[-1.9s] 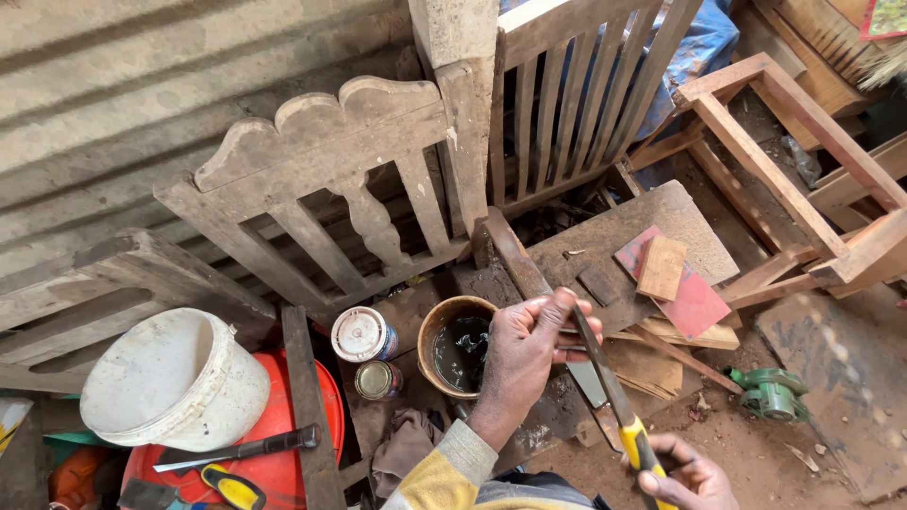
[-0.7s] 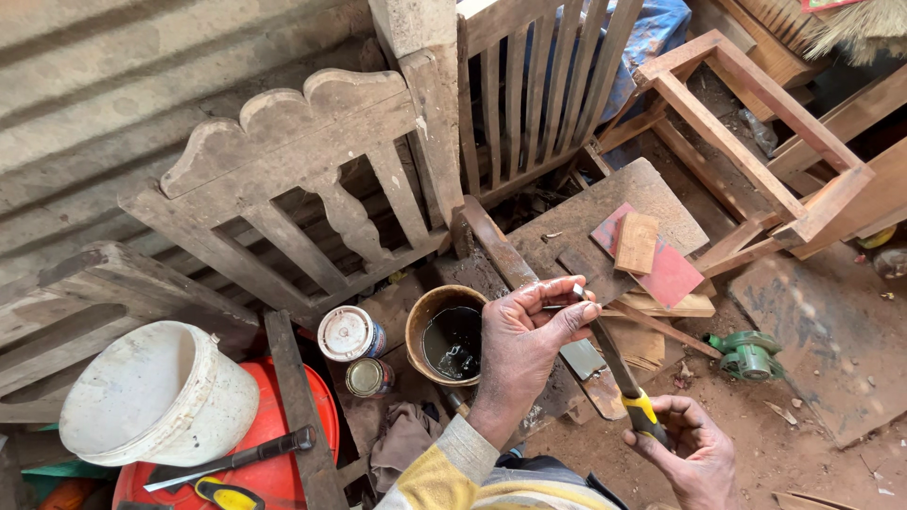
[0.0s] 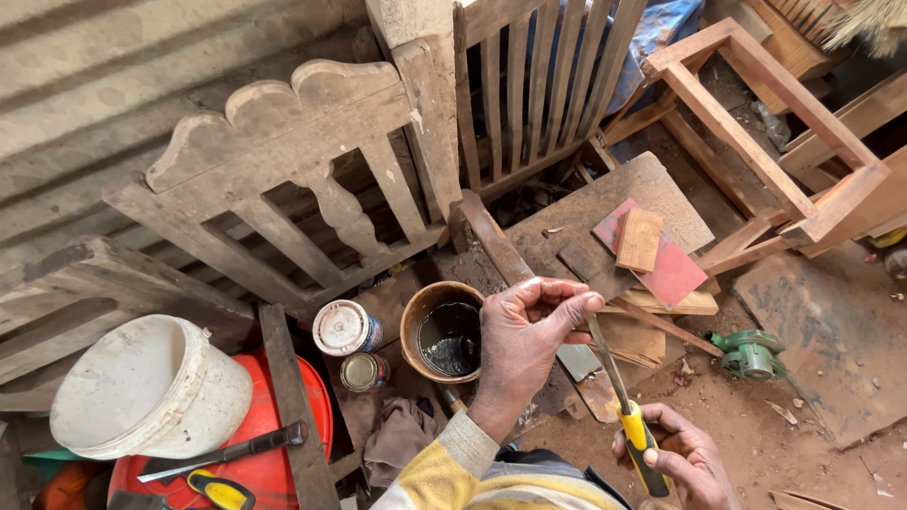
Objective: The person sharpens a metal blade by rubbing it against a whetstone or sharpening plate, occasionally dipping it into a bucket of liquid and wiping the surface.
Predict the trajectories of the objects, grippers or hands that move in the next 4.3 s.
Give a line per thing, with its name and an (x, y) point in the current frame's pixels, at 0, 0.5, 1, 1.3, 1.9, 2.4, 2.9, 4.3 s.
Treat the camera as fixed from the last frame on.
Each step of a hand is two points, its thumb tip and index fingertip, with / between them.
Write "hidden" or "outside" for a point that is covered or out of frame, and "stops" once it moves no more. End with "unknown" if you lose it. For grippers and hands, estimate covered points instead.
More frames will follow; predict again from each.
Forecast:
chisel with yellow and dark grey handle: (624, 399) (635, 396) (626, 371) (626, 382) (631, 404) (618, 397) (626, 390) (645, 412)
left hand: (590, 298)/(589, 292) (534, 290)/(542, 291) (540, 366)/(548, 324) (540, 372)/(550, 325) (563, 392)/(560, 343) (550, 379)/(544, 335) (563, 381)/(559, 332) (557, 396)/(569, 343)
right hand: (652, 456)/(626, 419) (630, 386)/(616, 354) (620, 381)/(595, 347) (608, 382)/(584, 346) (623, 411)/(587, 362) (609, 395)/(573, 354) (610, 391)/(577, 349) (619, 418)/(591, 366)

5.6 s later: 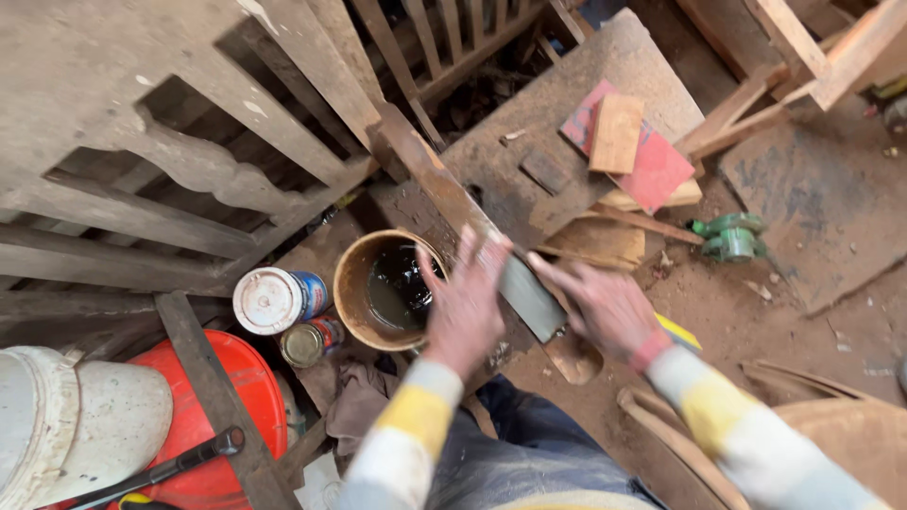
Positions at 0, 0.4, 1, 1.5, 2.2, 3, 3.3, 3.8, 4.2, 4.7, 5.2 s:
chisel with yellow and dark grey handle: (595, 295) (574, 270) (592, 288) (546, 221) (601, 378) (597, 346) (606, 353) (602, 346) (593, 329) (607, 335) (618, 336)
left hand: (482, 302)/(506, 238) (471, 294)/(488, 228) (480, 306)/(496, 237) (439, 244)/(437, 179) (522, 282)/(524, 278) (559, 328)/(536, 287) (570, 339)/(545, 296) (563, 331)/(542, 295) (535, 324)/(543, 307) (548, 328)/(556, 308) (555, 327)/(567, 320)
right hand: (576, 309)/(534, 252) (562, 292)/(522, 241) (572, 299)/(531, 250) (538, 222)/(501, 185) (631, 390)/(582, 351) (624, 351)/(590, 332) (628, 353)/(598, 338) (621, 333)/(590, 325) (609, 317)/(588, 309) (614, 314)/(593, 308) (634, 320)/(613, 314)

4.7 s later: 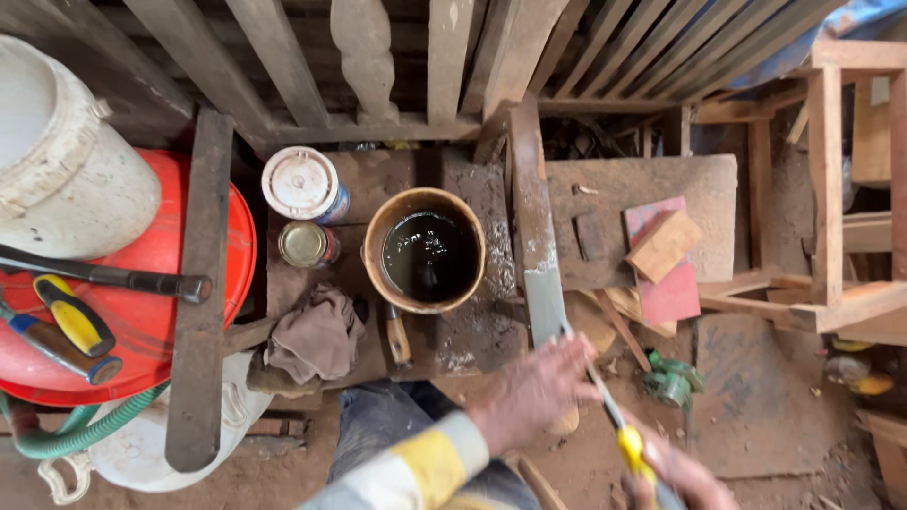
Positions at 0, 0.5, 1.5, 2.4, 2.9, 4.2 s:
chisel with yellow and dark grey handle: (624, 428) (628, 434) (629, 459) (624, 414) (624, 409) (623, 426)
left hand: (578, 391)/(592, 377) (589, 394)/(601, 395) (595, 416)/(599, 399) (595, 374)/(601, 358) (599, 364)/(602, 321) (597, 392)/(600, 362)
right hand: (640, 413)/(613, 394) (642, 426)/(619, 408) (651, 477)/(617, 432) (643, 420)/(612, 384) (643, 428)/(620, 385) (638, 443)/(611, 408)

